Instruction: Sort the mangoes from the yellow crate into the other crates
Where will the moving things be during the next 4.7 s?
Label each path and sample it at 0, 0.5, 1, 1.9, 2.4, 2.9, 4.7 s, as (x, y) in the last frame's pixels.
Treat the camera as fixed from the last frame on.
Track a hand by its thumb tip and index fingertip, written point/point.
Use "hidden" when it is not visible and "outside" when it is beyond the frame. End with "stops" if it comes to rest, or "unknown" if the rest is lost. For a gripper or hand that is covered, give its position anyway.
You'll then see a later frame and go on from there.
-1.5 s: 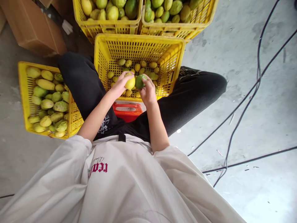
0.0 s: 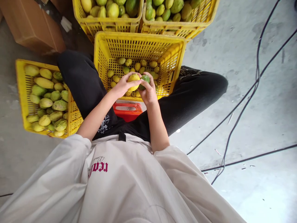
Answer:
right hand: (140, 78)/(144, 74) (146, 73)/(142, 74) (140, 77)/(143, 77) (139, 79)/(142, 77) (144, 77)/(144, 76) (136, 79)/(140, 77) (142, 74)/(142, 75)

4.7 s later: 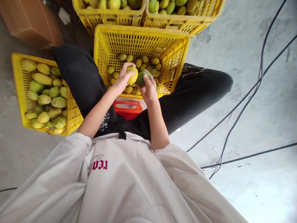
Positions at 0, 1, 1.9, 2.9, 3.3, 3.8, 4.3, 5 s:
left hand: (139, 61)/(141, 62) (140, 68)/(138, 70) (140, 69)/(139, 69) (138, 73)/(137, 72) (143, 78)/(138, 75) (137, 75)/(137, 72) (141, 80)/(139, 74) (141, 73)/(137, 72)
right hand: (143, 71)/(144, 72) (140, 74)/(142, 74) (145, 73)/(144, 73) (145, 75)/(146, 76) (138, 76)/(141, 76) (146, 74)/(144, 74) (141, 73)/(142, 74) (147, 75)/(147, 72)

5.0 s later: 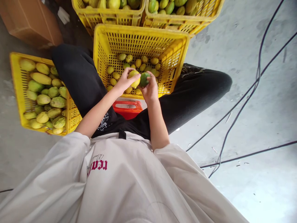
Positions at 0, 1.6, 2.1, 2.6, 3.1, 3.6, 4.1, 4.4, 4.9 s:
yellow mango: (134, 79) (132, 79) (130, 82) (131, 79) (129, 83) (128, 83) (124, 75) (121, 69) (116, 59)
dark green mango: (144, 79) (142, 82) (141, 84) (142, 81) (140, 83) (138, 84) (136, 87) (153, 55) outside
left hand: (140, 72)/(137, 72) (131, 74)/(131, 74) (138, 77)/(134, 76) (134, 72)/(129, 72) (131, 72)/(131, 77) (135, 80)/(129, 75) (130, 87)/(131, 87) (126, 93)/(127, 89) (118, 63)/(118, 57)
right hand: (146, 74)/(147, 72) (145, 74)/(144, 74) (138, 75)/(143, 78) (145, 75)/(145, 76) (135, 79)/(141, 78) (138, 78)/(142, 79) (129, 92)/(134, 89) (149, 68)/(148, 64) (174, 60)/(170, 57)

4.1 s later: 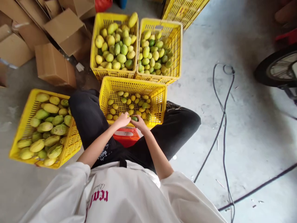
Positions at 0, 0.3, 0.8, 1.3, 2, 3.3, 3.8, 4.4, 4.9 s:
yellow mango: (124, 108) (122, 104) (119, 97) hidden hidden hidden hidden hidden hidden
dark green mango: (135, 118) (146, 97) (155, 43) stops
left hand: (129, 117)/(129, 117) (125, 122)/(126, 118) (120, 100)/(120, 96) (126, 95)/(123, 93) (128, 104)/(128, 103) (142, 118)/(142, 115) unknown
right hand: (128, 121)/(132, 118) (143, 104)/(143, 101) (161, 100)/(158, 97) (154, 100)/(153, 98) (152, 107)/(150, 107) (150, 105)/(150, 105) (145, 109)/(144, 109) (142, 116)/(141, 116) (129, 117)/(130, 115)

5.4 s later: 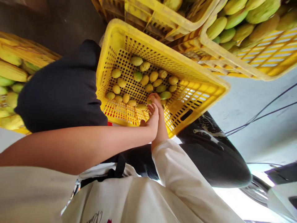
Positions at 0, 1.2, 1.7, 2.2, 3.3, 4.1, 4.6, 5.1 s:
yellow mango: hidden hidden (163, 99) (174, 123) (140, 115) (139, 116) (140, 113) (145, 106)
small yellow-green mango: (173, 89) (173, 87) (170, 84) (216, 146) (180, 127) (172, 129) (170, 134) (174, 131)
left hand: (149, 123)/(154, 119) (149, 123)/(154, 117) (157, 107)/(152, 101) (206, 130)/(186, 116) (164, 103)/(150, 109) (169, 106)/(154, 109) (159, 98)/(150, 110) (157, 95)/(151, 96)
right hand: (146, 97)/(143, 98) (169, 89)/(176, 84) (155, 81)/(165, 72) (231, 131)/(196, 104) (191, 102)/(179, 107) (179, 102)/(169, 107) (165, 113)/(174, 113) (178, 107)/(176, 110)

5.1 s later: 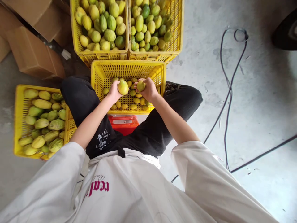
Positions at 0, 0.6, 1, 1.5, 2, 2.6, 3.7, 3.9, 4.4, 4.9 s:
yellow mango: (123, 87) (123, 91) (123, 88) (124, 90) (122, 89) (128, 97) (127, 89) (125, 89) (122, 89) (122, 87)
left hand: (123, 75)/(124, 80) (127, 78)/(126, 84) (123, 75)/(125, 81) (122, 81)/(126, 83) (125, 77)/(123, 81) (129, 88)/(130, 92) (127, 84)/(125, 83) (129, 83)/(125, 83) (122, 76)/(125, 83) (122, 77)/(122, 82)
right hand: (136, 75)/(140, 80) (134, 75)/(137, 83) (134, 76)/(136, 80) (134, 82)/(138, 84) (136, 81)/(139, 82) unknown

